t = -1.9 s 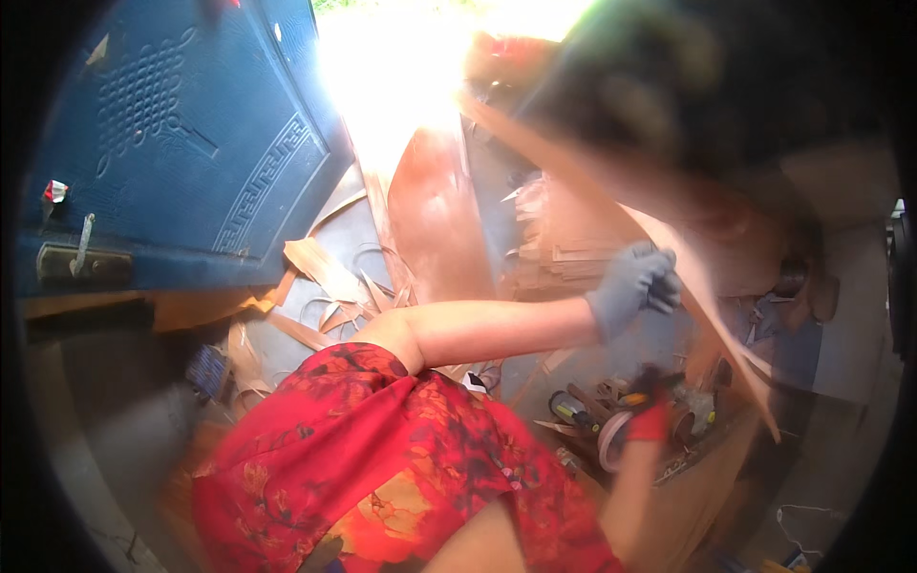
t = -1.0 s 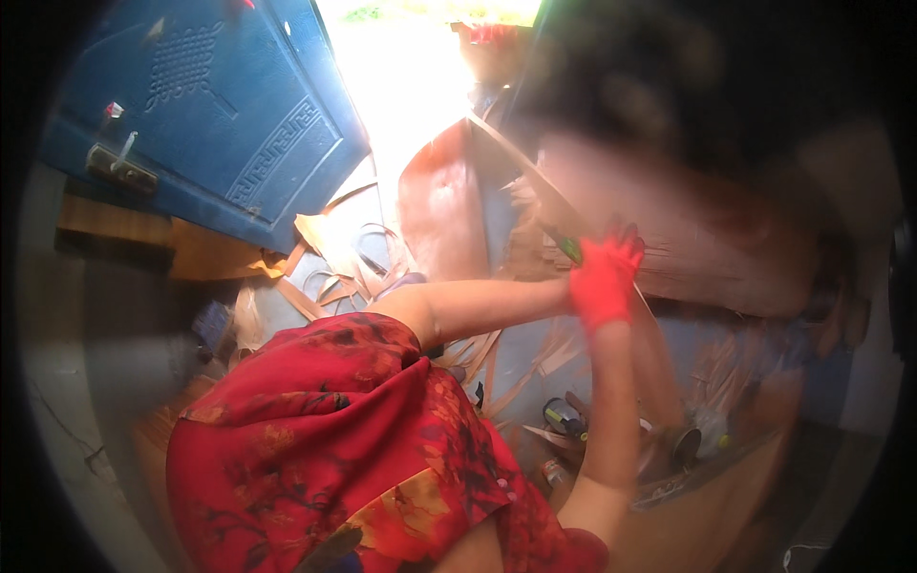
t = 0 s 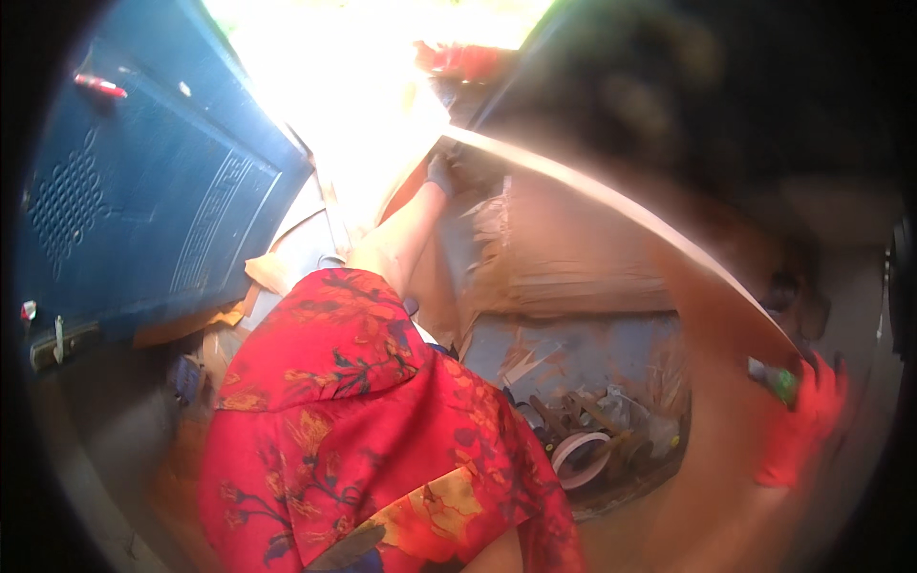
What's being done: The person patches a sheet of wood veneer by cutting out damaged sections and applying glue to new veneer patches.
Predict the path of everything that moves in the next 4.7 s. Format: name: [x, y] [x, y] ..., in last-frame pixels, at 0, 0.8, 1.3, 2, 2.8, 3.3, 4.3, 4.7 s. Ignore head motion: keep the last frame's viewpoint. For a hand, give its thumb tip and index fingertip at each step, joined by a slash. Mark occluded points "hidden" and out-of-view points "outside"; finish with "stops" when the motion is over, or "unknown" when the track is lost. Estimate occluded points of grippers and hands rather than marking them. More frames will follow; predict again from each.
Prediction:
long thin wood veneer sheet: [630, 236] [712, 369] outside outside outside outside outside outside
green and yellow utility knife: [777, 380] outside outside outside outside outside outside outside
left hand: [445, 148]/[459, 151] [506, 235]/[533, 259] [607, 463]/[616, 475] outside outside outside [598, 571]/[594, 567] outside
right hand: [802, 386]/[807, 362] outside/[756, 571] outside outside outside outside outside outside

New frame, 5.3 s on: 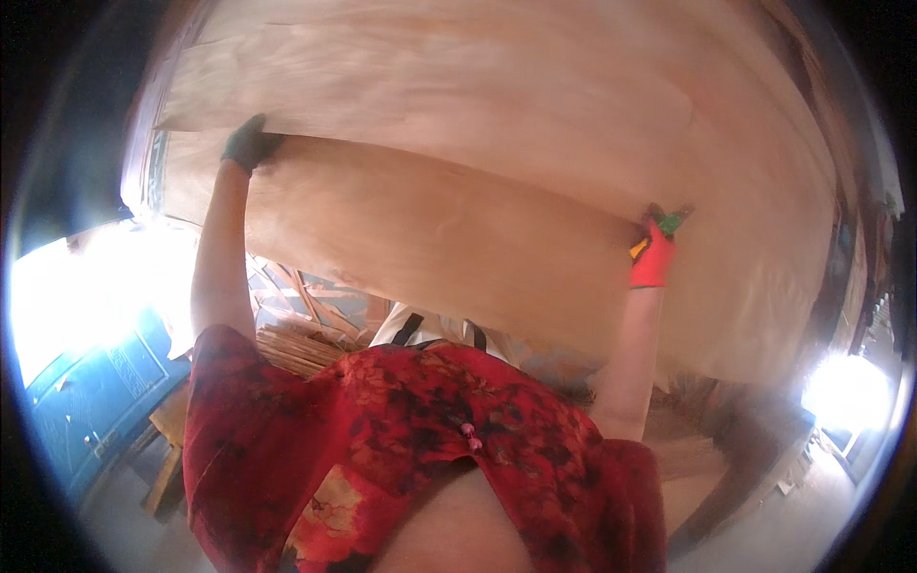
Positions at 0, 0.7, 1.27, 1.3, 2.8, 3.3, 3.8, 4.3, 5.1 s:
long thin wood veneer sheet: [473, 122] [492, 125] [462, 125] [465, 127] [498, 108] stops
green and yellow utility knife: [663, 229] [692, 221] [647, 192] [642, 186] hidden [423, 144] [472, 152] [566, 182] [663, 177]
left hand: [254, 115]/[270, 113] [277, 119]/[287, 122] [250, 104]/[237, 108] [271, 100]/[257, 96] [345, 106]/[331, 76] [358, 97]/[347, 67] [388, 98]/[375, 70] [418, 113]/[404, 84] [535, 142]/[525, 112]
right hand: [651, 215]/[655, 203] [676, 224]/[679, 213] [629, 204]/[636, 184] [623, 199]/[630, 178] [364, 120]/[367, 100] [435, 155]/[423, 131] [484, 167]/[478, 153] [585, 192]/[560, 173] [680, 186]/[659, 174]

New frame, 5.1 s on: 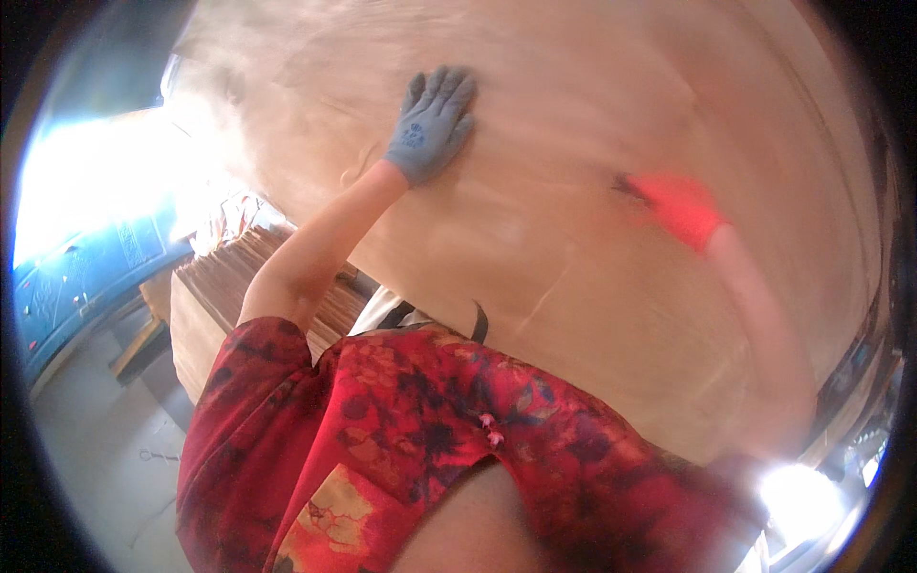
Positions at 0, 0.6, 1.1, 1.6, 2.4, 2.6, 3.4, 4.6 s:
green and yellow utility knife: [632, 189] [355, 13] [332, 29] [347, 24] [491, 52] [533, 82] [634, 198] [422, 117]
left hand: [467, 115]/[467, 80] [496, 129]/[493, 89] [461, 106]/[453, 70] [316, 49]/[289, 19] [376, 35]/[355, 11] [371, 37]/[352, 11] [369, 34]/[354, 10] [268, 23]/outside
right hand: [650, 205]/[628, 184] [367, 27]/outside [336, 29]/[320, 26] [357, 27]/[339, 21] [504, 67]/[483, 44] [550, 97]/[531, 69] [637, 226]/[640, 186] [491, 93]/[472, 54]

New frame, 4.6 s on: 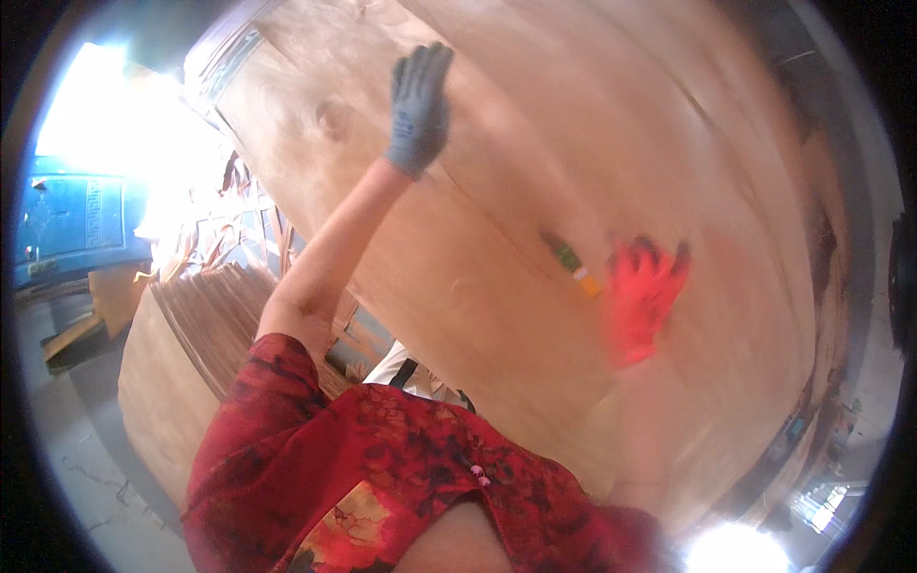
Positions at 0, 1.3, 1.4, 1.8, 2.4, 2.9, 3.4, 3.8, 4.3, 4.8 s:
long thin wood veneer sheet: [566, 172] [516, 178] [520, 181] [589, 153] [687, 145] [602, 56] stops
left hand: [443, 95]/[454, 55] [421, 13]/[432, 3] [425, 12]/[435, 2] [448, 10]/[451, 6] [549, 20]/[579, 4] [297, 323]/[299, 307] [295, 244]/[306, 234] [277, 203]/[301, 205] [221, 178]/[225, 171] [249, 70]/[254, 77]
right hand: [615, 263]/[616, 236] [607, 335]/[612, 304] [602, 337]/[608, 303] [659, 299]/[676, 263] [752, 211]/[787, 193] [576, 290]/[586, 261] [435, 302]/[440, 271] [376, 257]/[376, 223] [325, 168]/[332, 132] [326, 134]/[347, 92]

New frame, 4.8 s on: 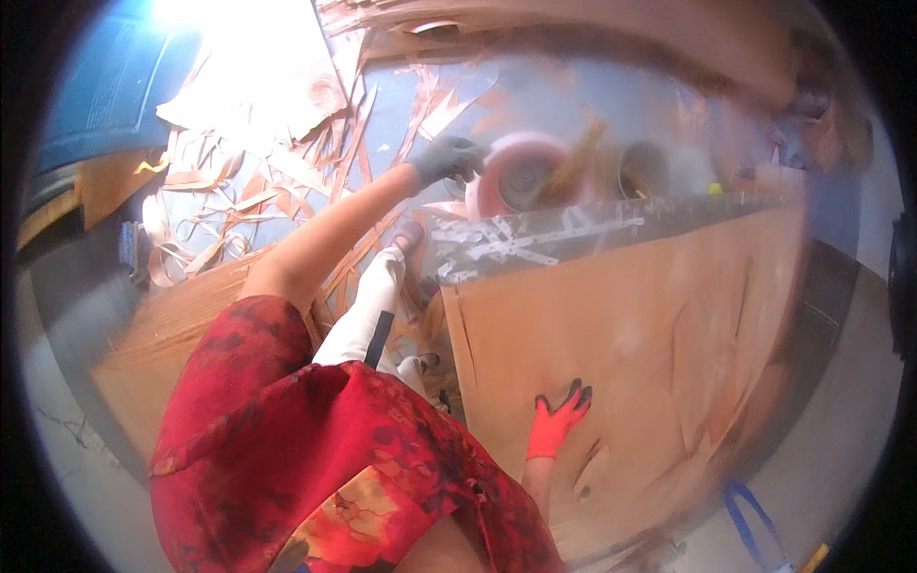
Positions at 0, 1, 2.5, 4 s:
left hand: [485, 154]/[481, 164] [499, 152]/[485, 165] [620, 136]/[625, 138] outside
right hand: [541, 400]/[581, 384] [541, 412]/[578, 393] [509, 357]/[550, 365] [636, 23]/[636, 28]

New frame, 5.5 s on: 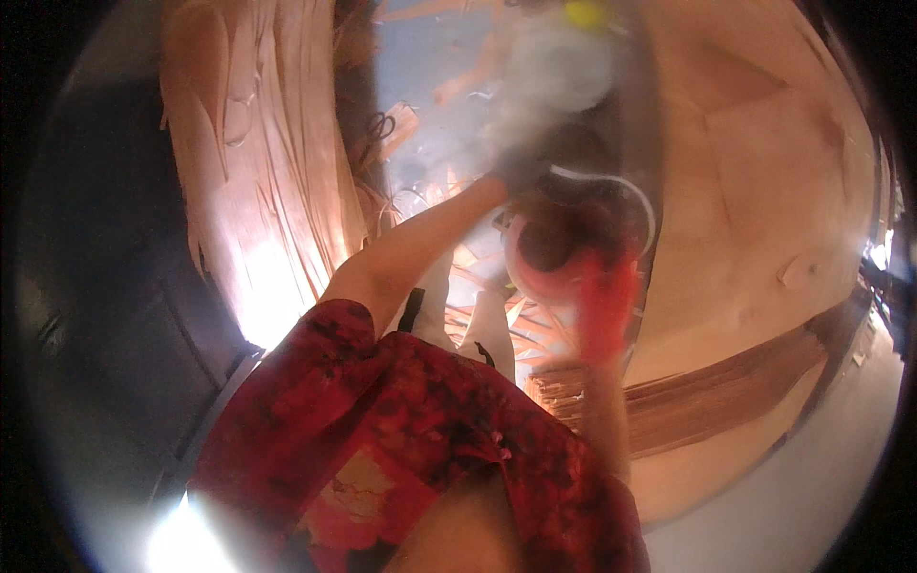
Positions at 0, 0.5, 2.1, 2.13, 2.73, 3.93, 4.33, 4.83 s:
strip of white veneer tape: [623, 183] [578, 189] [628, 435] [634, 431] [675, 431] [598, 400] [609, 372] [608, 369]
left hand: [547, 167]/[539, 163] [543, 172]/[530, 173] [639, 447]/[645, 431] [643, 444]/[650, 424] [665, 445]/[665, 436] [614, 405]/[613, 399] [605, 387]/[603, 381] [602, 385]/[600, 379]
right hand: [585, 247]/[615, 212] [537, 222]/[553, 183] [621, 429]/[625, 419] [625, 427]/[629, 418] [672, 435]/[673, 432] [644, 364]/[637, 361] [644, 364]/[637, 360] [643, 371]/[628, 377]

